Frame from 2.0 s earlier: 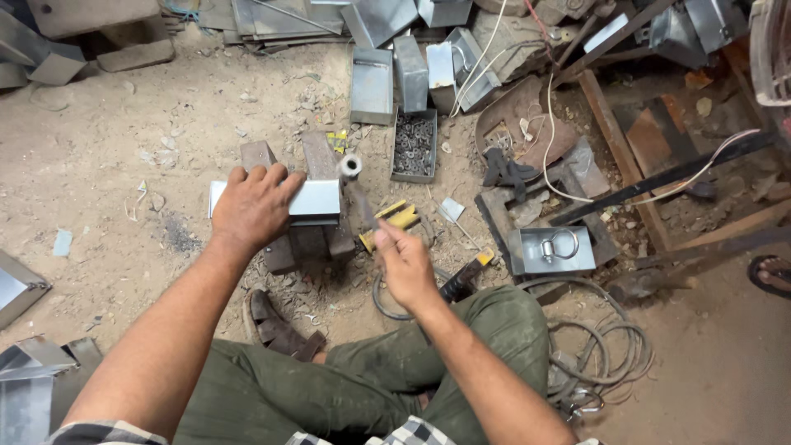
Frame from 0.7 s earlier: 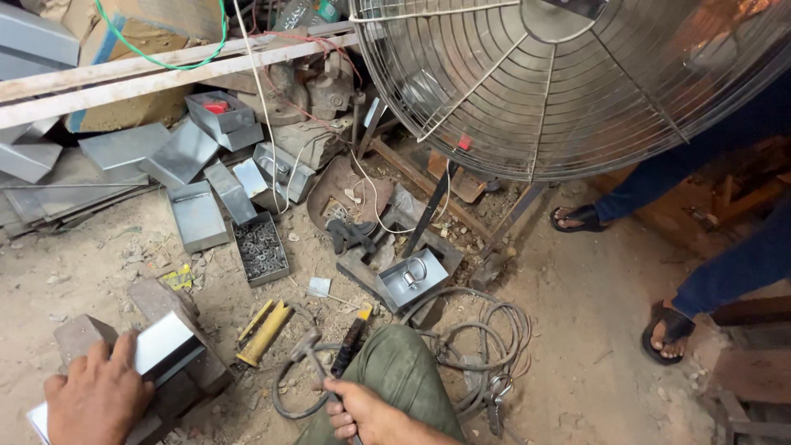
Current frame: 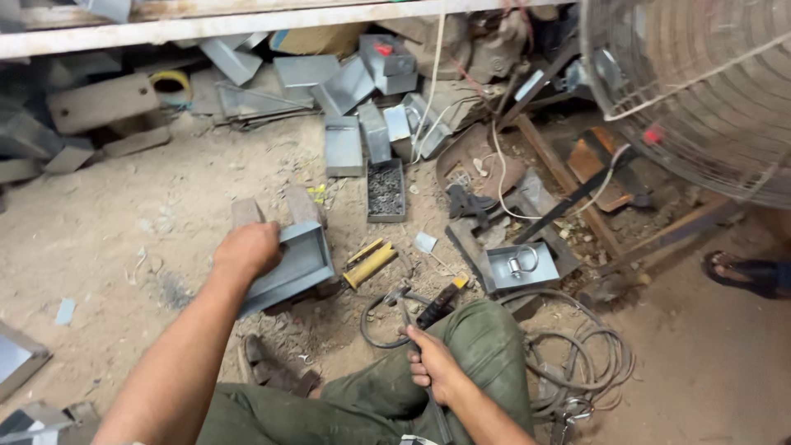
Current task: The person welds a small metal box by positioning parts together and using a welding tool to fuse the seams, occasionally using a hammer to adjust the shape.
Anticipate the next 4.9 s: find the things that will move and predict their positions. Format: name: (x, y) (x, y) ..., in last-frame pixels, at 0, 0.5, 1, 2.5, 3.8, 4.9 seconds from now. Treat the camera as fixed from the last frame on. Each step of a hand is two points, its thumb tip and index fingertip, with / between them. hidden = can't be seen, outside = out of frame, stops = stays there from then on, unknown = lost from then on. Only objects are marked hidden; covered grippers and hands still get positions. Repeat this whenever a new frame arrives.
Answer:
rectangular sheet-metal box: (282, 267) (275, 283) (275, 284) (262, 249) (260, 251) (250, 262)
small metal hammer: (418, 349) (355, 274) (345, 279) (342, 243) (349, 387) (349, 387)
left hand: (275, 240)/(272, 232) (270, 259)/(274, 253) (279, 258)/(279, 251) (270, 245)/(276, 230) (264, 244)/(273, 231) (121, 432)/(237, 274)
right hand: (412, 330)/(401, 332) (369, 287)/(361, 272) (357, 283)/(357, 276) (358, 257)/(355, 252) (440, 270)/(460, 287) (438, 278)/(439, 277)

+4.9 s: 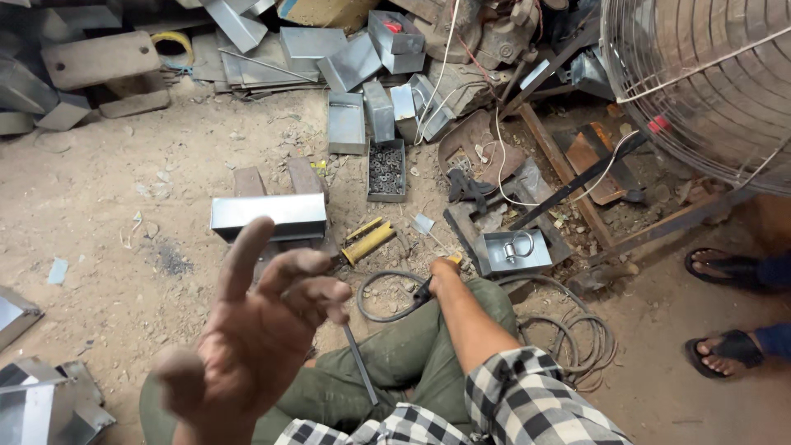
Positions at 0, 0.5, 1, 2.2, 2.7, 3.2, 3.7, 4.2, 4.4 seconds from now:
yellow and black welding electrode holder: (436, 279) (446, 252) (436, 256) (435, 270) (422, 276) (410, 275) (399, 277) stops
left hand: (168, 345)/(264, 223) (337, 323)/(348, 302) (294, 299)/(375, 284) (337, 345)/(326, 320) (346, 303)/(336, 256) (260, 272)/(250, 224) (258, 276)/(255, 221) (252, 273)/(254, 221) (250, 275)/(256, 220)
right hand: (433, 263)/(435, 262) (448, 251)/(448, 246) (453, 264)/(450, 252) (429, 276)/(429, 262) (405, 286)/(422, 263) (386, 286)/(406, 262) (376, 291)/(396, 270) stops

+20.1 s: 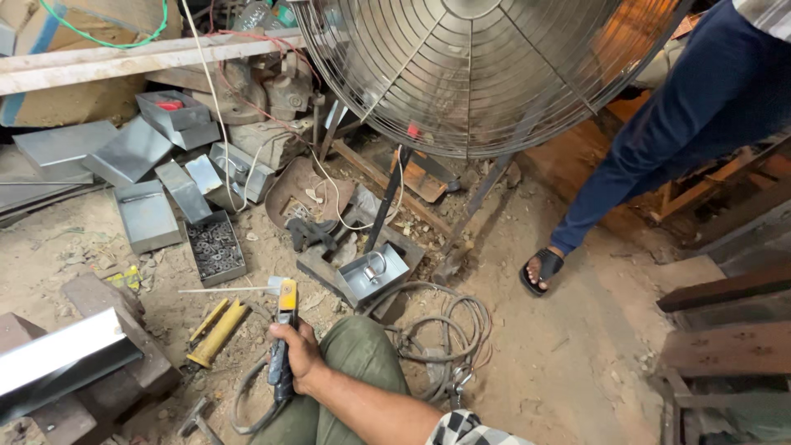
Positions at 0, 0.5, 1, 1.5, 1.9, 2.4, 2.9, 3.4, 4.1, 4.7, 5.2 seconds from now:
yellow and black welding electrode holder: (284, 337) (278, 339) (272, 337) (244, 360) (239, 360) (241, 360) stops
right hand: (275, 325)/(275, 328) (268, 330)/(271, 330) (256, 343)/(263, 330) (219, 383)/(238, 356) (216, 381)/(235, 356) (219, 382)/(236, 357) stops

